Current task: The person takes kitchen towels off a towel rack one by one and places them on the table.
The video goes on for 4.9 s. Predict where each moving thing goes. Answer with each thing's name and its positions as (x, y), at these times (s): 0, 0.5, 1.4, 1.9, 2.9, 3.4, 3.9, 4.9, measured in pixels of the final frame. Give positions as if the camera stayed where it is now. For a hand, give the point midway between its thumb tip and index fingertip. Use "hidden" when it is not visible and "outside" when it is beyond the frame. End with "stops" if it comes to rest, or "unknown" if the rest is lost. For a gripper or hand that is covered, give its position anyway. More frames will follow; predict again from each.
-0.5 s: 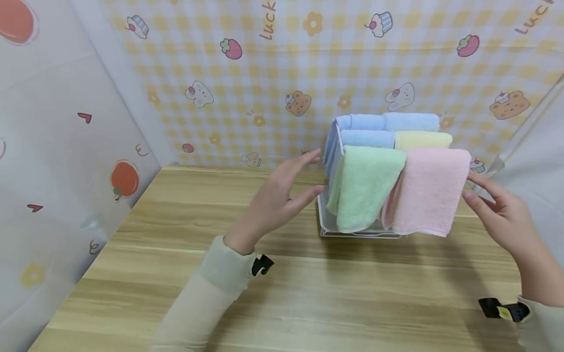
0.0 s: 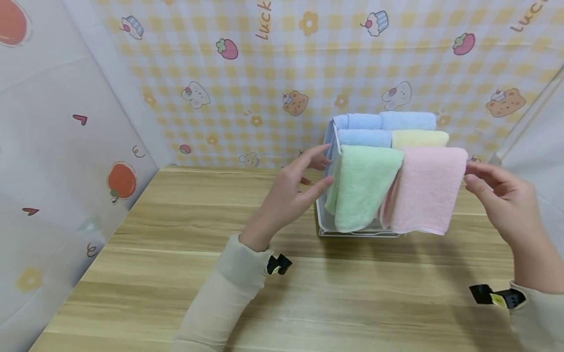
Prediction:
green towel: (364, 186) (364, 186) (365, 188) (363, 188) (366, 168) (364, 150) (348, 134) (323, 113)
left hand: (330, 163) (345, 164) (357, 152) (359, 157) (357, 137) (347, 117) (320, 104) (276, 91)

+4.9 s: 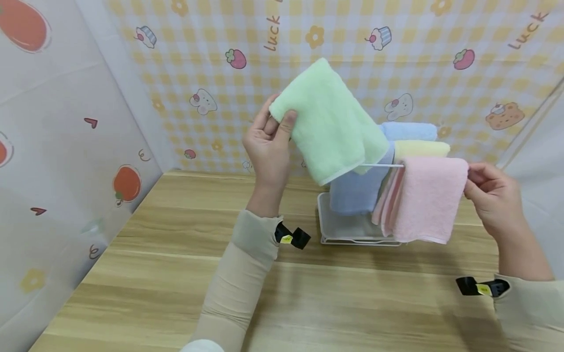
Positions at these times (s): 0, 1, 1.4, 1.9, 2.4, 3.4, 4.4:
green towel: (330, 121) (255, 145) (233, 169) (222, 188) (219, 198) (221, 201) (218, 204)
left hand: (285, 99) (233, 115) (216, 137) (209, 159) (209, 170) (212, 177) (203, 175)

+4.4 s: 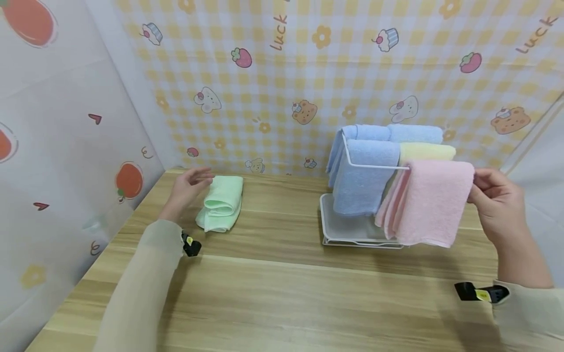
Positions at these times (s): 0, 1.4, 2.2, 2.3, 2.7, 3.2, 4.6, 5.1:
pink towel: (434, 202) (434, 202) (434, 202) (434, 202) (434, 202) (436, 203) (420, 195) (410, 192)
left hand: (206, 173) (320, 173) (393, 183) (400, 183) (420, 176) (435, 173) (415, 165) (401, 159)
right hand: (465, 179) (466, 180) (465, 177) (465, 178) (465, 177) (466, 177) (456, 188) (454, 188)

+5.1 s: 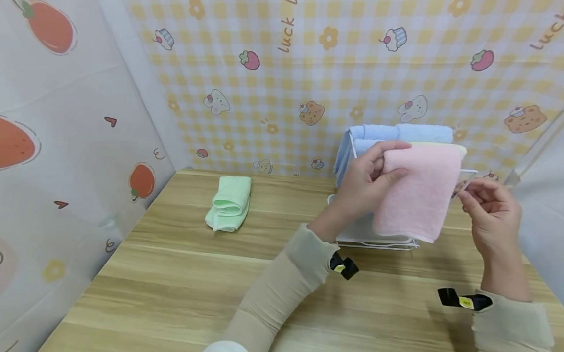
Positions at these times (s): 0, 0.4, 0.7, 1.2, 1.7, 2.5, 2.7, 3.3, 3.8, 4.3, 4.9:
pink towel: (418, 192) (403, 189) (393, 188) (387, 184) (376, 179) (348, 155) (337, 148) (305, 152) (289, 166) (272, 184) (272, 194)
left hand: (409, 159) (392, 156) (381, 155) (369, 152) (349, 149) (304, 139) (293, 137) (265, 134) (259, 139) (249, 153) (260, 165)

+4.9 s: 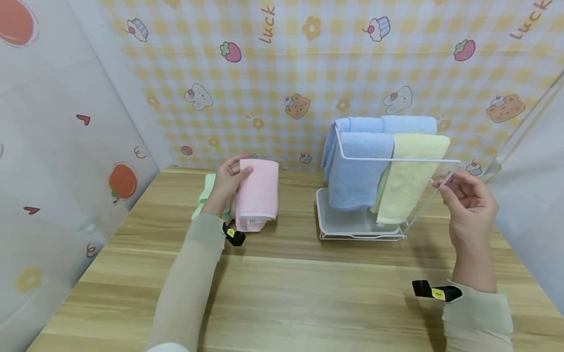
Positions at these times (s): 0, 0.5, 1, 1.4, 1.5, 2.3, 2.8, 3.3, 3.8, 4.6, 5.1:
left hand: (246, 161) (246, 169) (249, 174) (244, 175) (242, 176) (236, 176) (249, 158) (285, 139) (324, 132) (358, 136) (357, 139)

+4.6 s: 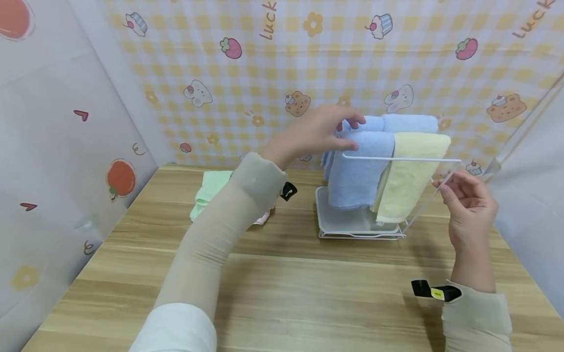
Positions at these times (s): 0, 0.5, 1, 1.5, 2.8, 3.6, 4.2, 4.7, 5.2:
blue towel: (359, 171) (359, 171) (359, 171) (359, 168) (366, 154) (363, 126) (352, 117) (333, 111) (320, 113)
left hand: (360, 135) (358, 138) (360, 138) (361, 134) (353, 118) (331, 98) (308, 99) (279, 101) (266, 110)

